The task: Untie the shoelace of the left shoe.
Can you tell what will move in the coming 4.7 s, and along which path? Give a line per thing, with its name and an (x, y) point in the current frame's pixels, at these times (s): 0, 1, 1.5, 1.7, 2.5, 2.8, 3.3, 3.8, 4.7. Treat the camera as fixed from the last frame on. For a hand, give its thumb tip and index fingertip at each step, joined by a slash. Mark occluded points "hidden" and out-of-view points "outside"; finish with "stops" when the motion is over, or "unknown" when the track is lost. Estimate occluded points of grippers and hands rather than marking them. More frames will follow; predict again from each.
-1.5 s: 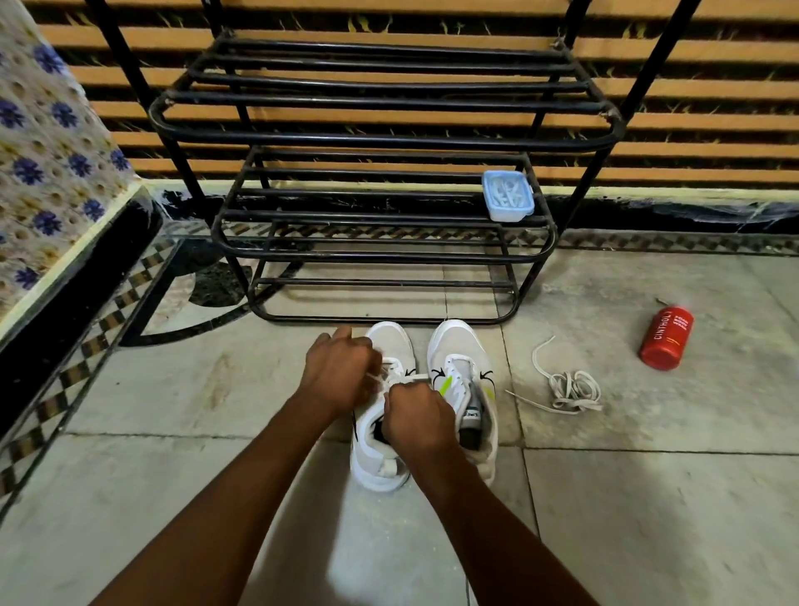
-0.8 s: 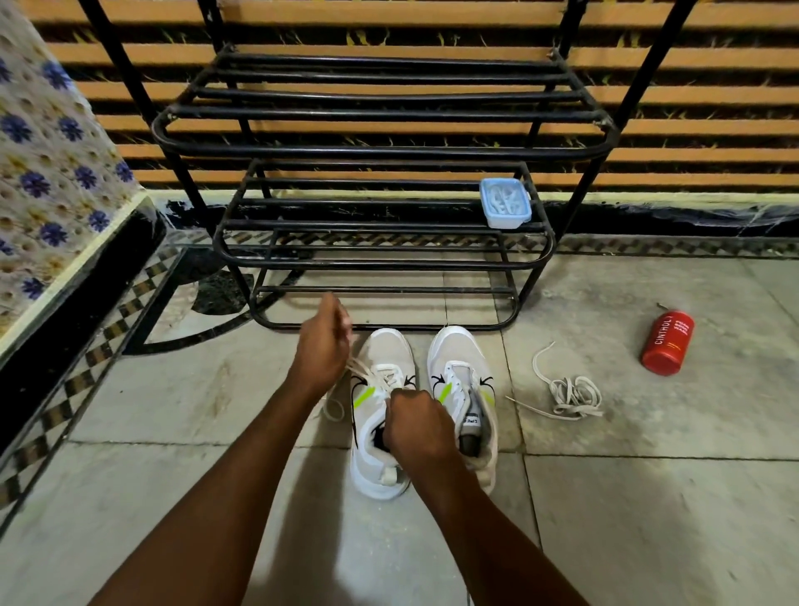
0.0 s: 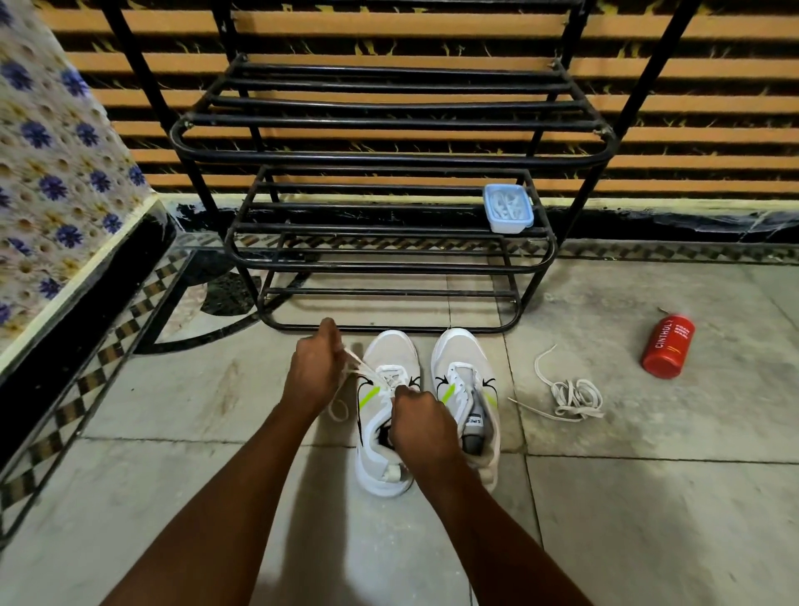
white shoelace: (367, 372) (383, 381) (384, 379) (386, 378) (395, 376) (391, 374) (390, 370) (392, 376) (397, 367)
left hand: (328, 353)/(333, 347) (377, 404)/(376, 361) (382, 418)/(380, 360) (386, 423)/(381, 369) stops
right hand: (404, 408)/(402, 401) (407, 404)/(405, 384) (399, 385)/(394, 373) (396, 373)/(393, 361) (399, 380)/(393, 379) (401, 359)/(392, 365) (390, 358)/(394, 363) (397, 369)/(409, 369) (407, 331)/(404, 331)

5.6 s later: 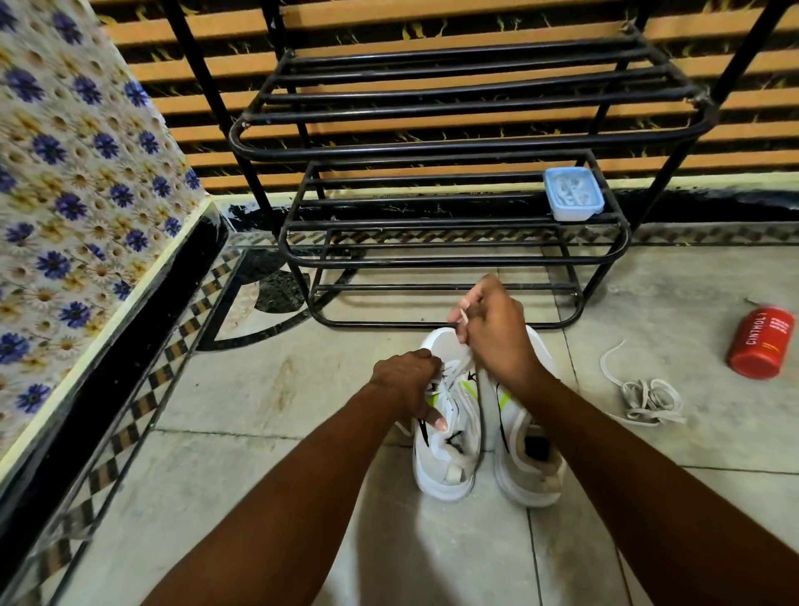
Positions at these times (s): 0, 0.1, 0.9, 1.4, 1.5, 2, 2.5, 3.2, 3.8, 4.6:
white shoelace: (459, 360) (454, 370) (462, 369) (455, 374) (455, 376) (463, 370) (472, 368) (407, 424) (448, 373) (447, 371)
left hand: (444, 429)/(437, 370) (443, 428)/(435, 372) (444, 428)/(435, 371) (444, 428)/(436, 371) (444, 427)/(436, 368) (451, 423)/(444, 371) (451, 423)/(445, 378) (439, 376)/(446, 373) (429, 355)/(420, 362) (424, 351)/(436, 357)
right hand: (475, 310)/(469, 305) (468, 345)/(462, 338) (479, 327)/(473, 324) (460, 378)/(479, 375) (462, 383)/(487, 379) (474, 366)/(480, 360) (492, 340)/(502, 347) (452, 397)/(450, 386) (458, 393)/(453, 390) (463, 397)/(461, 398)

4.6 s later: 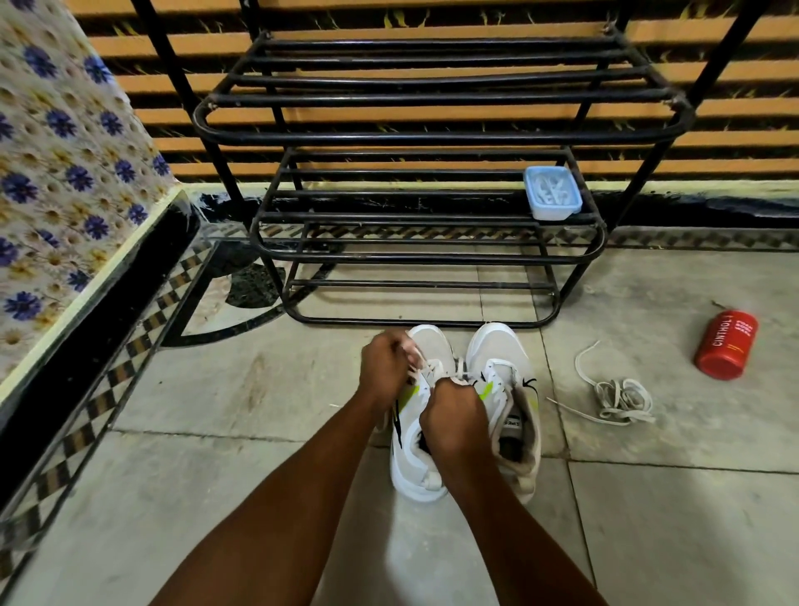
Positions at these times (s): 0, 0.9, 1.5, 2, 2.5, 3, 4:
white shoelace: (423, 370) (421, 357) (424, 365) (417, 371) (419, 364) (425, 371) (385, 374)
left hand: (400, 349)/(412, 356) (389, 302)/(392, 304) (403, 333)/(415, 328) (412, 350)/(412, 345) (389, 347)/(398, 338) (412, 358)/(417, 355) (389, 358)/(384, 328)
right hand: (439, 396)/(436, 398) (443, 403)/(438, 402) (444, 402)/(438, 401) (442, 405)/(436, 402) (442, 404)/(437, 401) (445, 403)/(437, 401) (431, 386)/(436, 368)

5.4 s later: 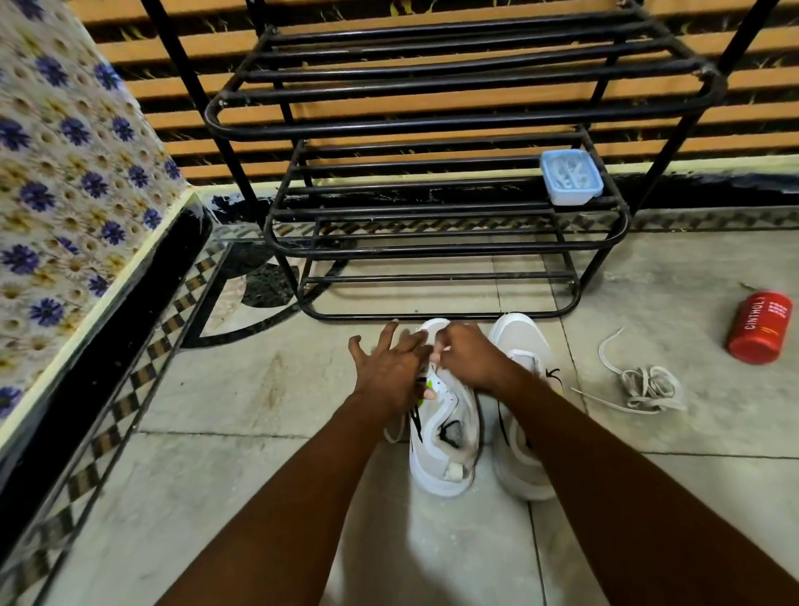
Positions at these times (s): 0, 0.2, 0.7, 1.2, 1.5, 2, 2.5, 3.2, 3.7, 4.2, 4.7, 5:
white shoelace: (434, 366) (441, 364) (452, 357) (444, 369) (439, 366) (447, 366) (440, 368) (442, 361) (450, 350) (446, 363) (456, 342) (460, 355)
right hand: (435, 357)/(440, 364) (444, 357)/(450, 365) (470, 329)/(463, 328) (446, 367)/(462, 361) (454, 354)/(444, 354) (469, 357)/(459, 348) (452, 351)/(437, 342) (467, 349)/(447, 346) (480, 310)/(466, 302) (469, 362)/(446, 349) (469, 298)/(473, 310) (473, 292)/(471, 303)

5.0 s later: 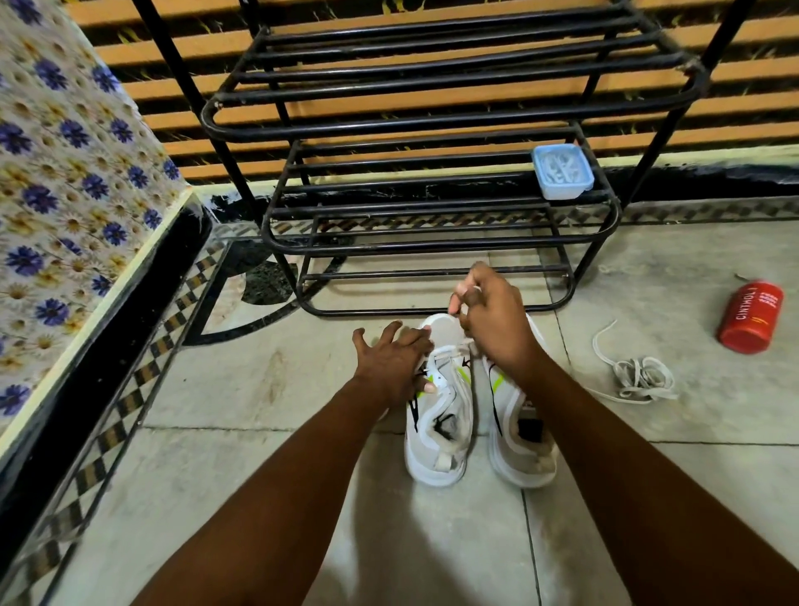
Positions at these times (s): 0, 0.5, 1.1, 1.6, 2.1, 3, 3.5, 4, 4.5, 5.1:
white shoelace: (453, 349) (437, 361) (442, 362) (460, 353) (434, 355) (416, 325) (443, 358) (426, 313) (428, 357) (411, 281)
left hand: (428, 380)/(431, 340) (437, 379)/(423, 327) (442, 383)/(427, 352) (440, 385)/(430, 352) (416, 364)/(426, 358) (392, 255)/(394, 257) (413, 346)/(417, 346) (405, 257)/(410, 276) (417, 360)/(415, 358) (388, 239)/(399, 250)
right hand: (465, 287)/(464, 297) (443, 358)/(448, 360) (456, 360)/(459, 364) (487, 330)/(487, 334) (433, 374)/(437, 377) (436, 377)/(439, 383) (436, 384)/(439, 389) (437, 382)/(435, 386) (439, 385)/(440, 388) (437, 381)/(434, 383)

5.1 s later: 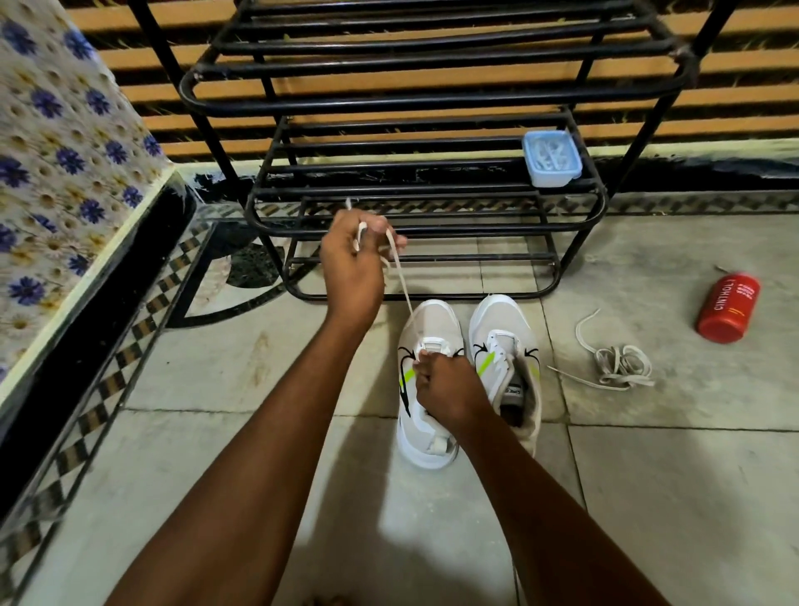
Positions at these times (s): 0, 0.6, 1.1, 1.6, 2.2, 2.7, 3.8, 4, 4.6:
white shoelace: (397, 265) (399, 333) (351, 332) (394, 323) (357, 336) (351, 326) (384, 333) (358, 328) (382, 349)
left hand: (375, 222)/(385, 233) (401, 328)/(405, 328) (401, 343)/(406, 337) (366, 327)/(380, 311) (412, 340)/(416, 332) (413, 343)/(414, 338) (414, 340)/(407, 340) (409, 343)/(415, 345) (382, 324)/(388, 320)
right hand: (422, 366)/(420, 368) (421, 375)/(418, 367) (424, 374)/(422, 366) (423, 375)/(416, 369) (426, 373)/(421, 370) (439, 369)/(433, 360) (440, 363)/(434, 353) (440, 365)/(434, 355) (434, 360)/(434, 354)

